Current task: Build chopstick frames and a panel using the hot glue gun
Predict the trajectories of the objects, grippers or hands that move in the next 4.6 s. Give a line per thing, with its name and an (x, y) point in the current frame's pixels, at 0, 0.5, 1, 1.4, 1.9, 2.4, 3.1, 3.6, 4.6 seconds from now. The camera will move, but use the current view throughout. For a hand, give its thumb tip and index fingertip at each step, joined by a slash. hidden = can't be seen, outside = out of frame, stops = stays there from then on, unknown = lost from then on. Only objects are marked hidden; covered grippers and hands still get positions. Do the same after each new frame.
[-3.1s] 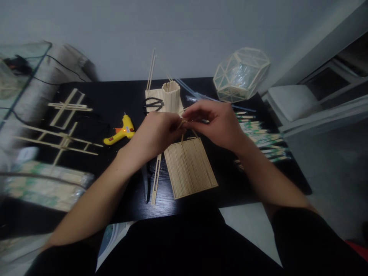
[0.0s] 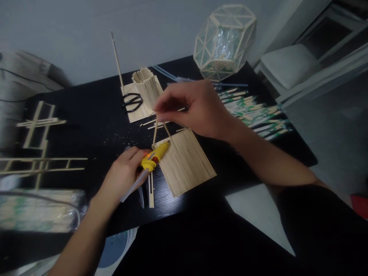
yellow hot glue gun: (155, 156) (156, 154) (156, 153) (156, 152) (154, 155) (153, 154) (154, 153) (157, 154) (147, 159)

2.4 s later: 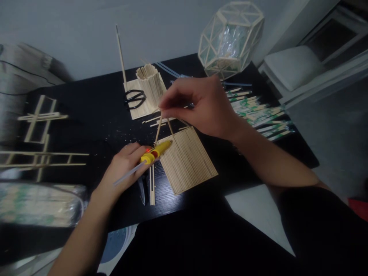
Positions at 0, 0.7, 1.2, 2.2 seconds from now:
left hand: (156, 160)/(152, 154) (155, 157)/(153, 150) (156, 158)/(155, 151) (148, 159)/(148, 153)

